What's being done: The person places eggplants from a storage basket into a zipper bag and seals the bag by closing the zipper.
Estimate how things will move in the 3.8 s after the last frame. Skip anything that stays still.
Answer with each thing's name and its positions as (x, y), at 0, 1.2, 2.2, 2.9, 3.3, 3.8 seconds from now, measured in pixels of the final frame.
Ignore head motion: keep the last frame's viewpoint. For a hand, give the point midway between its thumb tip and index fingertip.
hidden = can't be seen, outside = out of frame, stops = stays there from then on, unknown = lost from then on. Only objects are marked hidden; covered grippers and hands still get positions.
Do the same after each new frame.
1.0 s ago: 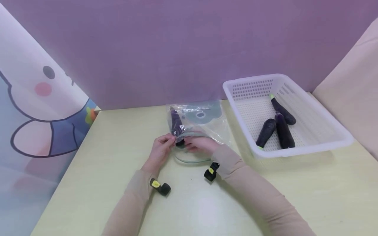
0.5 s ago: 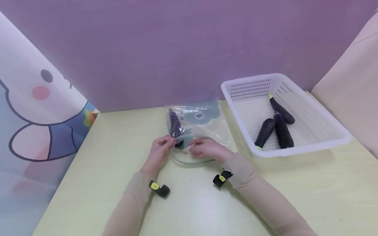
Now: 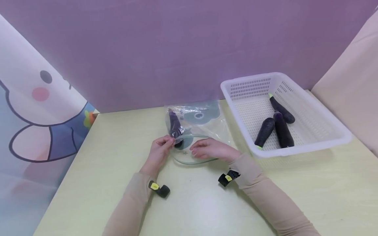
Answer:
right hand: (191, 152) (196, 147) (201, 143) (210, 134) (230, 107) (246, 99)

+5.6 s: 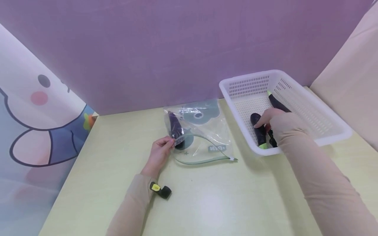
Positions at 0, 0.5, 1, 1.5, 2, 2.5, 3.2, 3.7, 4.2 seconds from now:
dark eggplant with green stem: (259, 130) (257, 130) (256, 130) (256, 130) (256, 126) (254, 122) (253, 116) (251, 112) (251, 110)
right hand: (257, 127) (254, 128) (253, 127) (253, 128) (251, 124) (250, 118) (250, 112) (246, 109) (247, 106)

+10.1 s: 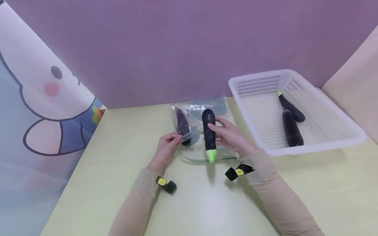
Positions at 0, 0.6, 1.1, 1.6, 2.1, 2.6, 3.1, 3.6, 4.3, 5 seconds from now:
dark eggplant with green stem: (210, 134) (208, 138) (205, 144) (203, 151) (202, 157) (197, 158) (197, 151) (198, 148) (196, 136) (194, 133)
right hand: (208, 122) (205, 126) (201, 132) (197, 140) (195, 145) (193, 148) (195, 141) (196, 138) (194, 134) (190, 130)

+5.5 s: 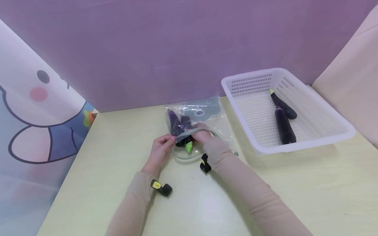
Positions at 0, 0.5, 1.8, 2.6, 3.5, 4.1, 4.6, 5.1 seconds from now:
dark eggplant with green stem: (187, 133) (186, 130) (185, 126) stops

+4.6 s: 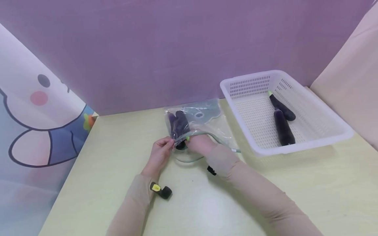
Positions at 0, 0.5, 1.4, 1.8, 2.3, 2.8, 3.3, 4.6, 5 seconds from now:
right hand: (183, 139) (187, 146) (190, 154) (191, 154) (194, 152) (199, 146) (202, 145) (216, 131) (222, 126)

